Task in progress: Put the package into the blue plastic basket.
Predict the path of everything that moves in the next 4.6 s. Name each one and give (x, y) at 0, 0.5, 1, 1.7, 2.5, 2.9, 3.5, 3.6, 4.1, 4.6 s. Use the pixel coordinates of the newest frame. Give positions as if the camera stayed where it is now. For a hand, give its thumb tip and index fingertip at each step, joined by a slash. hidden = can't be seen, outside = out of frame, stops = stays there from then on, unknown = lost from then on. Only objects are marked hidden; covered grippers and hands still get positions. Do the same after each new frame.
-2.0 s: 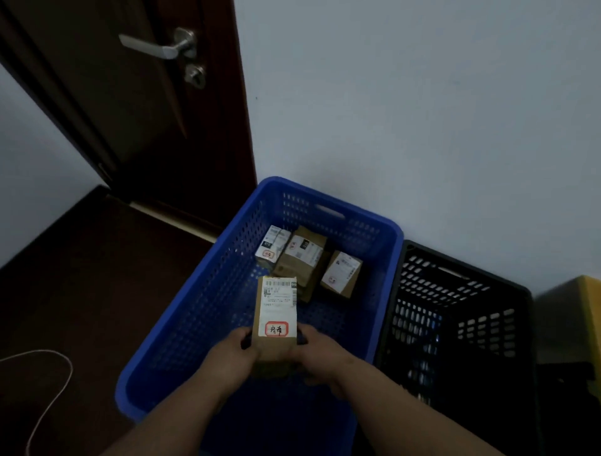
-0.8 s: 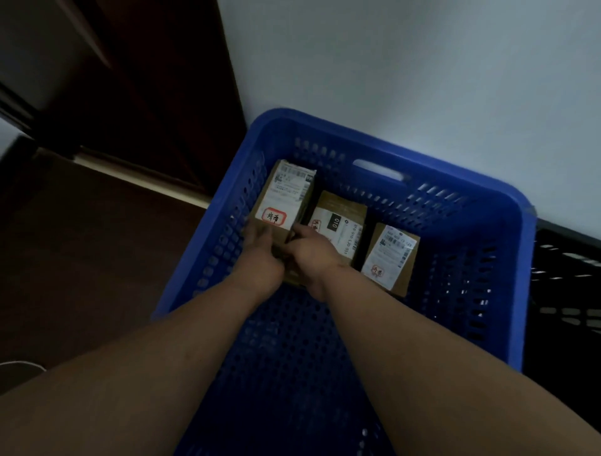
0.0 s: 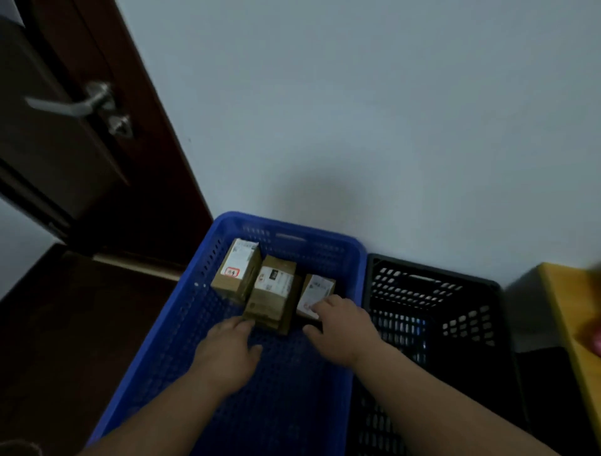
white padded envelope marked 010: hidden outside outside outside outside outside outside outside outside (397, 422)
left hand: (262, 338)/(252, 311) outside/(387, 415) outside outside outside outside outside outside outside (328, 431)/(302, 401)
right hand: (303, 321)/(312, 305) outside outside outside outside outside outside outside outside (450, 425)/(437, 389)

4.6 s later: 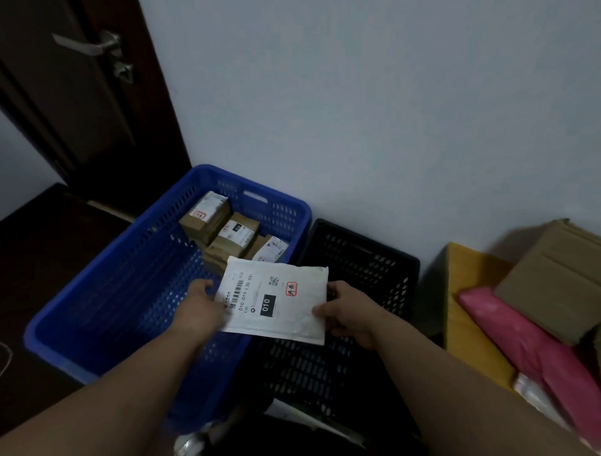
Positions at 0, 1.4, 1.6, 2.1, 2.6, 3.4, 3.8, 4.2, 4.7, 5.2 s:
white padded envelope marked 010: (273, 300) (166, 343) (165, 341) (170, 343) stops
left hand: (224, 301)/(213, 283) (136, 336)/(132, 340) (147, 324)/(140, 321) (253, 334)/(244, 320) (424, 383)/(408, 359) outside outside/(599, 335) outside outside outside
right hand: (313, 312)/(315, 293) (171, 348)/(186, 338) (179, 341)/(188, 335) (302, 347)/(299, 331) outside outside outside outside outside outside

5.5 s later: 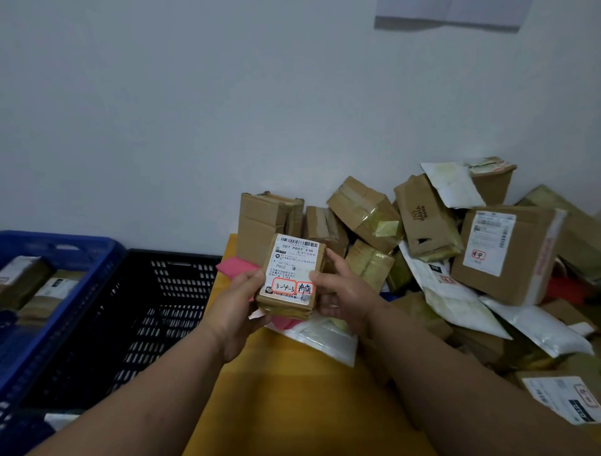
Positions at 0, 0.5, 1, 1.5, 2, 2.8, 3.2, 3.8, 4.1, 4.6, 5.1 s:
small cardboard box marked 3-4-3: (291, 275) (131, 304) outside outside outside (69, 283) (86, 283) (81, 285) stops
left hand: (264, 273)/(274, 273) (93, 310)/(109, 305) outside outside outside (44, 291)/(56, 290) (68, 295)/(77, 287) (29, 288)/(36, 281) (6, 283)/(18, 272) (58, 301)/(77, 279) (222, 313)/(228, 293)
right hand: (307, 277)/(324, 250) (140, 301)/(155, 289) outside outside outside (58, 289)/(78, 289) (81, 294)/(95, 284) (42, 280)/(54, 275) (27, 275)/(59, 266) (111, 319)/(148, 305) (271, 333)/(289, 319)

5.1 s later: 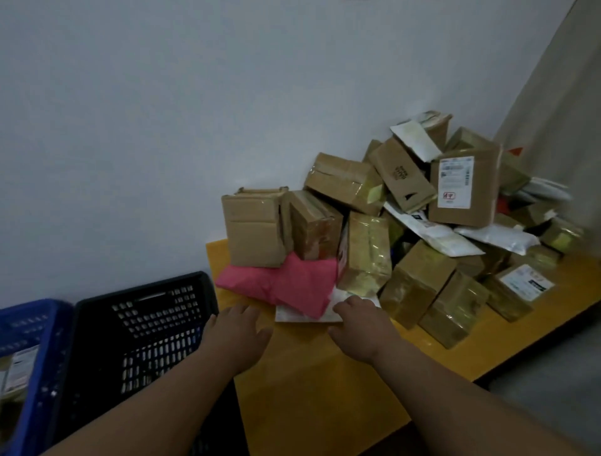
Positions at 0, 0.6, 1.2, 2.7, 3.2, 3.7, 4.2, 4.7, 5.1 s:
large squarish cardboard box: (257, 227) (258, 228) (255, 231) (284, 252) (301, 277) (227, 323) outside outside outside
left hand: (271, 325)/(261, 304) (256, 224)/(233, 194) (242, 195)/(214, 193) (269, 271)/(261, 254) (291, 316)/(276, 293) (199, 383)/(182, 357) outside outside outside
right hand: (328, 324)/(332, 305) (292, 240)/(299, 217) (269, 224)/(274, 199) (320, 280)/(316, 254) (350, 306)/(338, 276) (274, 359)/(264, 324) outside outside outside

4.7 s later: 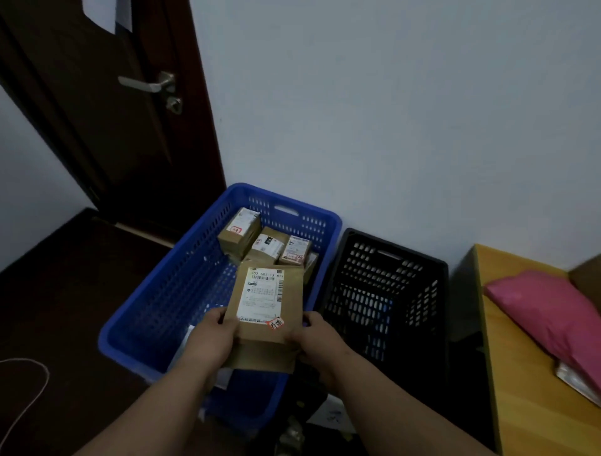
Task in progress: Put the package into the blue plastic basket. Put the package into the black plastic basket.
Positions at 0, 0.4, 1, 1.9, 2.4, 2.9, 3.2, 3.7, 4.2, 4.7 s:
large squarish cardboard box: (266, 314) (258, 279) (271, 241) (265, 238) (272, 237) stops
left hand: (234, 316)/(235, 307) (236, 265)/(237, 264) (241, 230)/(254, 228) (239, 234)/(241, 228) (249, 231)/(252, 227) (247, 241)/(248, 234) (249, 241)/(248, 232) (267, 245)/(264, 230) (306, 267)/(304, 247) (419, 327)/(413, 293)
right hand: (282, 332)/(293, 316) (273, 285)/(275, 279) (273, 255)/(276, 246) (269, 245)/(272, 242) (276, 251)/(277, 246) (277, 253)/(274, 246) (271, 248)/(277, 243) (288, 240)/(287, 241) (337, 276)/(349, 266) (501, 373)/(509, 363)

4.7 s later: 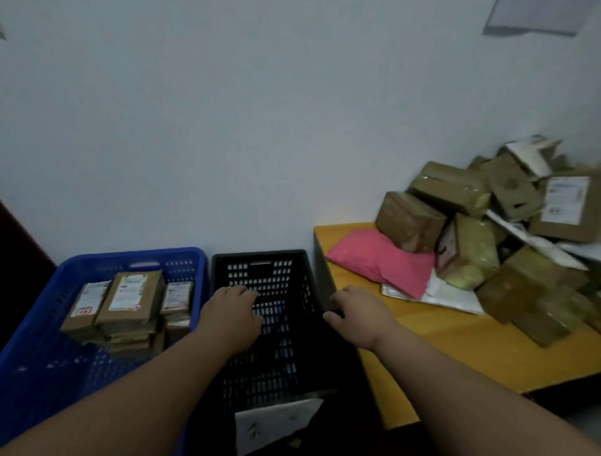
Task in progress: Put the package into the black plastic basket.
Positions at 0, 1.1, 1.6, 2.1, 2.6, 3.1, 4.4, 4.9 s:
oblong cardboard box with yellow tape: (519, 284) (519, 284) (519, 272) (530, 276) (511, 277) (519, 291) (319, 306) (265, 310)
left hand: (263, 310)/(255, 286) (485, 271)/(473, 254) (554, 286)/(520, 256) (577, 295)/(540, 251) (563, 281)/(491, 248) (516, 282)/(492, 282) (316, 311)/(298, 308) (254, 317)/(255, 307)
right hand: (323, 312)/(331, 302) (540, 283)/(547, 275) (540, 288)/(548, 254) (570, 270)/(565, 257) (568, 280)/(556, 291) (593, 288)/(571, 293) (359, 331)/(347, 330) (283, 317)/(284, 325)

